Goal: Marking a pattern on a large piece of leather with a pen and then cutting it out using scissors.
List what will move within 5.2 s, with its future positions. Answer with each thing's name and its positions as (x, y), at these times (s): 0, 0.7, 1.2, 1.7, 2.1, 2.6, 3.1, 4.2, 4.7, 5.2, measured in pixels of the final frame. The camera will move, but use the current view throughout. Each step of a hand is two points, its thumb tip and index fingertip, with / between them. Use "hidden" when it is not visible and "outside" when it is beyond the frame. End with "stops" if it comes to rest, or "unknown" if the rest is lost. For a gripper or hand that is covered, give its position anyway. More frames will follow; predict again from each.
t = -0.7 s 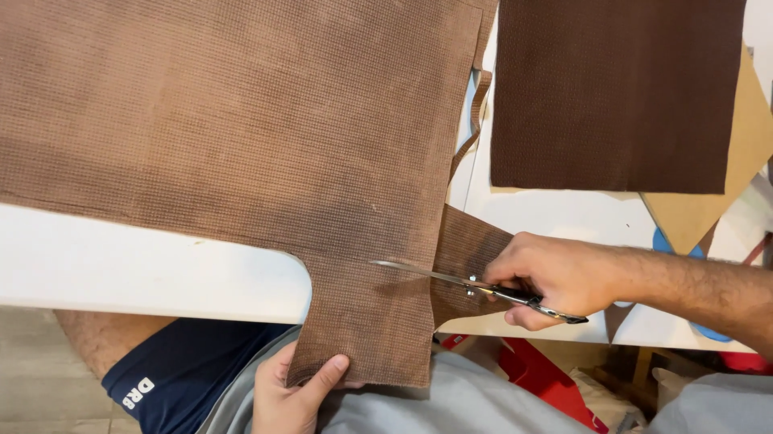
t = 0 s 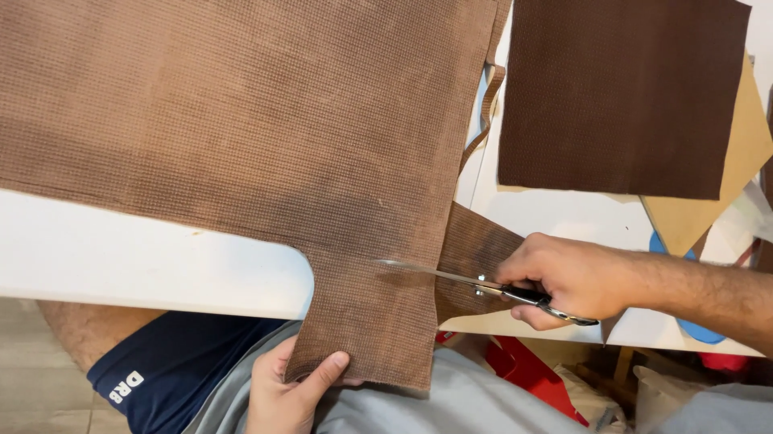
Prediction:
black-handled metal scissors: (488, 286) (482, 285) (469, 279) (472, 282) (445, 275) (443, 275) (432, 274) (392, 264) (378, 261) (374, 261)
large brown textured leather sheet: (268, 121) (268, 126) (273, 126) (275, 128) (270, 128) (273, 124) (270, 122) (265, 113) (261, 95) (263, 88)
left hand: (344, 356)/(345, 348) (346, 356)/(347, 352) (347, 355)/(349, 354) (349, 356)/(350, 349) (348, 358)/(349, 355) (348, 358)/(351, 352) (350, 358)/(348, 366) (352, 359)/(352, 371) (360, 360)/(347, 371) (363, 362)/(347, 373)
right hand: (512, 312)/(532, 301) (508, 312)/(499, 306) (491, 308)/(507, 295) (510, 298)/(519, 296) (476, 303)/(490, 289) (467, 299)/(488, 288) (459, 303)/(451, 294) (419, 288)/(407, 284) (410, 280)/(408, 281) (399, 283)/(396, 281)

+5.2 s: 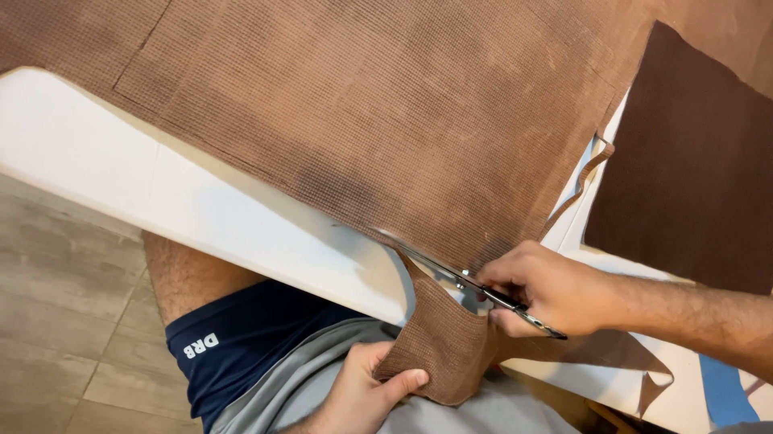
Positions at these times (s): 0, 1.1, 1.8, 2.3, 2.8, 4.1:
black-handled metal scissors: (473, 283) (450, 269) (425, 253) (415, 250) (400, 238) (358, 208)
large brown textured leather sheet: (396, 111) (398, 112) (403, 105) (409, 104) (418, 101) (418, 98)
left hand: (427, 374)/(409, 381) (430, 383)/(420, 384) (431, 384)/(422, 387) (431, 384)/(426, 384) (436, 380)/(436, 375) (432, 369)/(438, 370)
right hand: (495, 308)/(491, 306) (465, 295)/(479, 293) (443, 284)/(460, 274) (434, 283)/(453, 273) (417, 270)/(437, 264) (380, 246)/(386, 241)

